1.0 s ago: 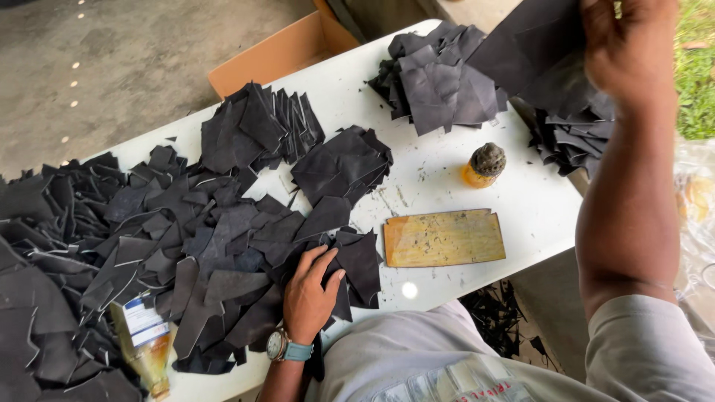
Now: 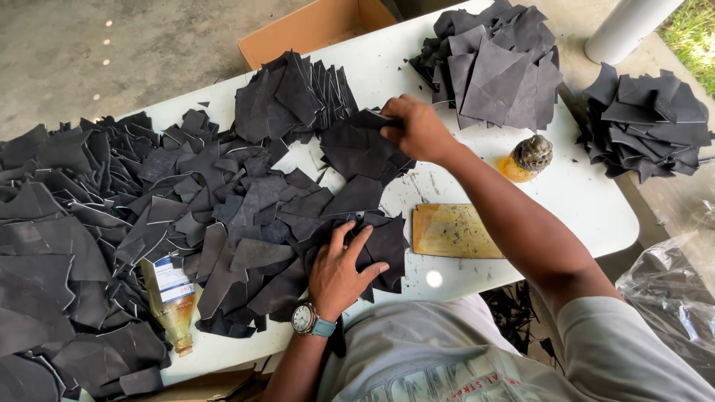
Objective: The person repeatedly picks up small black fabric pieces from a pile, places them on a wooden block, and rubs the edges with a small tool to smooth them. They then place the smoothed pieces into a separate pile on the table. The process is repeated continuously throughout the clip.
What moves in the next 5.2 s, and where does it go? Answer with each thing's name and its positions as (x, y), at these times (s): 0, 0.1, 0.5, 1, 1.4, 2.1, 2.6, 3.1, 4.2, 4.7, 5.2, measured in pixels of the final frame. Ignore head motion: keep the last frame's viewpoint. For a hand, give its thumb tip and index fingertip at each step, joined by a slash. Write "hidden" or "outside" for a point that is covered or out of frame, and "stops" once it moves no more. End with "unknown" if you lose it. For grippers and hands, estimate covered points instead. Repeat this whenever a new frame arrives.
black patchwork fabric panel: (363, 145) (370, 127) (486, 221) (489, 226) (493, 228) (495, 230) (495, 236) (488, 228) stops
left hand: (385, 267)/(368, 227) (384, 266)/(367, 227) (405, 247)/(393, 221) (445, 261)/(447, 240) (444, 256)/(443, 237) (448, 271)/(440, 245) (450, 272)/(443, 243) (450, 266)/(447, 240) (382, 247)/(358, 219) (304, 213)/(297, 208) (360, 250)/(333, 228)
right hand: (383, 132)/(385, 113) (408, 125)/(414, 111) (524, 214)/(529, 209) (535, 229)/(535, 200) (537, 230)/(535, 203) (544, 207)/(539, 205) (547, 216)/(539, 207) (555, 209)/(547, 203) (478, 251)/(470, 223) stops

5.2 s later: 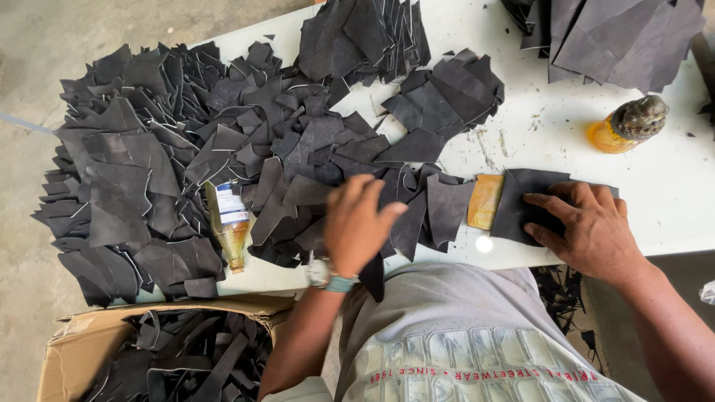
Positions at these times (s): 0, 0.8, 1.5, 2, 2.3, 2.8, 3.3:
small four-sided black fabric scrap: (448, 207) (448, 207) (448, 207) (448, 207) (448, 207) (443, 196) (479, 203)
small black fabric scrap: hidden hidden hidden (369, 157) (340, 169) (345, 184) (345, 184)
left hand: (402, 209)/(379, 183) (295, 157)/(282, 150) (449, 208)/(442, 171) (370, 157)/(368, 146) (349, 183)/(329, 153) (430, 188)/(424, 169) (469, 177)/(468, 170)

